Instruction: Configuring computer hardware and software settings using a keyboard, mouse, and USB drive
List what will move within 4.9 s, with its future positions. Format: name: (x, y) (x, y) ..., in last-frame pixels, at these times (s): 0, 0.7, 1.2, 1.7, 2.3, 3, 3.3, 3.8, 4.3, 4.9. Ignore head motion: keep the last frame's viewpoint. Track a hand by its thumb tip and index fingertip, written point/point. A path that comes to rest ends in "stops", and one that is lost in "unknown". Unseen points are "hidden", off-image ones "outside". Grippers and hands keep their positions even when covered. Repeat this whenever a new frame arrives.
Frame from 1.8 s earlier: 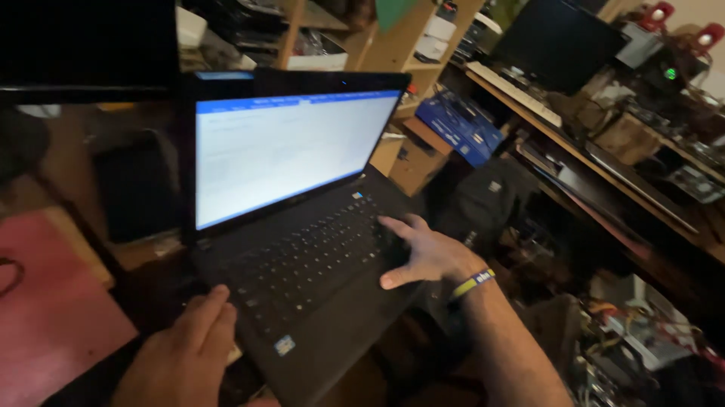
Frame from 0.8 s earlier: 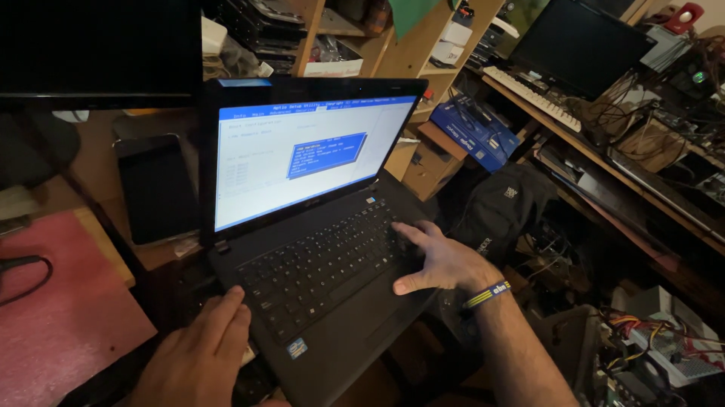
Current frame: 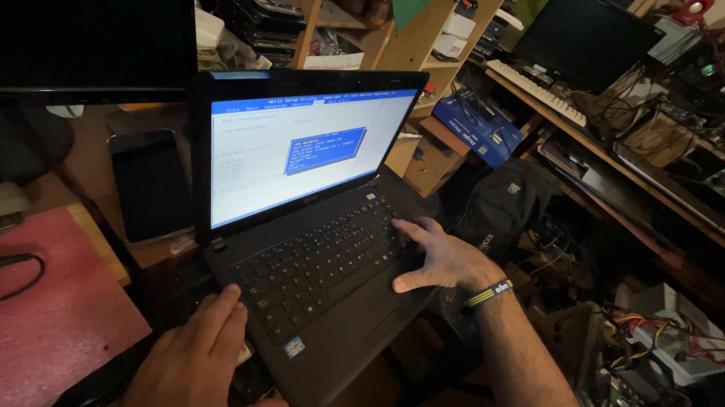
left hand: (284, 393)/(242, 304) (286, 399)/(243, 305) (286, 401)/(242, 302) (286, 400)/(243, 305) (280, 406)/(241, 304) (277, 406)/(242, 304) (286, 398)/(240, 303) (285, 406)/(244, 304) stops
right hand: (395, 289)/(394, 222) (395, 289)/(395, 221) (394, 290)/(395, 219) (393, 289)/(395, 222) (395, 289)/(401, 233) (399, 287)/(412, 246) (398, 287)/(413, 245) stops

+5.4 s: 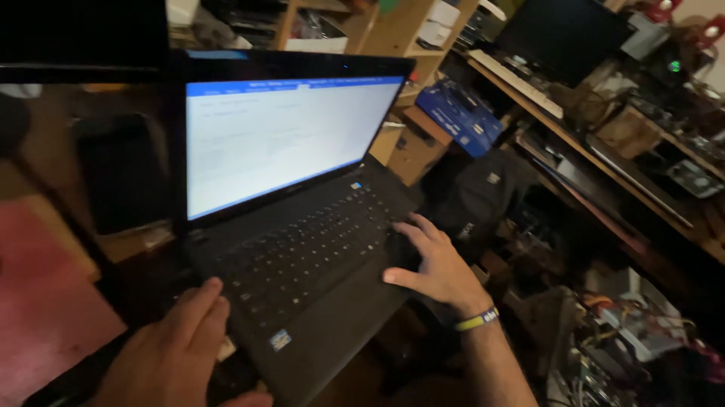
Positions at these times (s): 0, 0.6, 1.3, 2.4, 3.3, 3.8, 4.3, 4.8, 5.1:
right hand: (385, 278)/(395, 225) (384, 274)/(380, 210) (387, 277)/(397, 234) (386, 277)/(400, 224) (385, 275)/(380, 206) (384, 276)/(380, 208) (388, 276)/(396, 230) (388, 277)/(395, 222) (386, 275)/(383, 210)

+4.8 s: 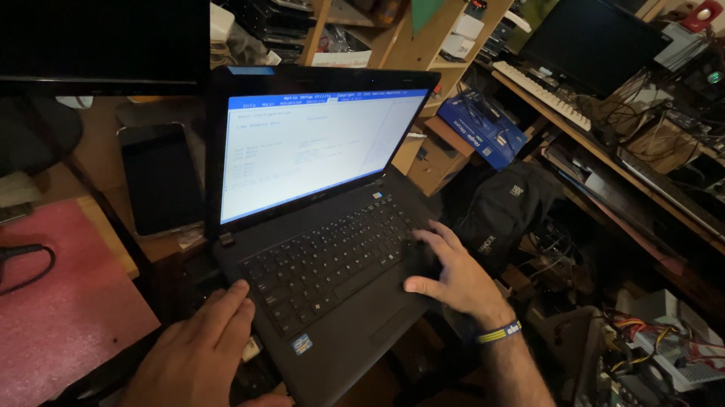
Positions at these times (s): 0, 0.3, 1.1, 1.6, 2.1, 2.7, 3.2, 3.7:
left hand: (288, 398)/(250, 301) (284, 391)/(249, 300) (282, 383)/(248, 300) (281, 387)/(248, 300) (282, 386)/(250, 300) (284, 395)/(250, 298) (289, 398)/(250, 301) (285, 401)/(248, 301)
right hand: (406, 287)/(415, 233) (404, 285)/(402, 220) (406, 287)/(416, 243) (404, 287)/(404, 231) (404, 287)/(403, 221) (405, 287)/(416, 236) stops

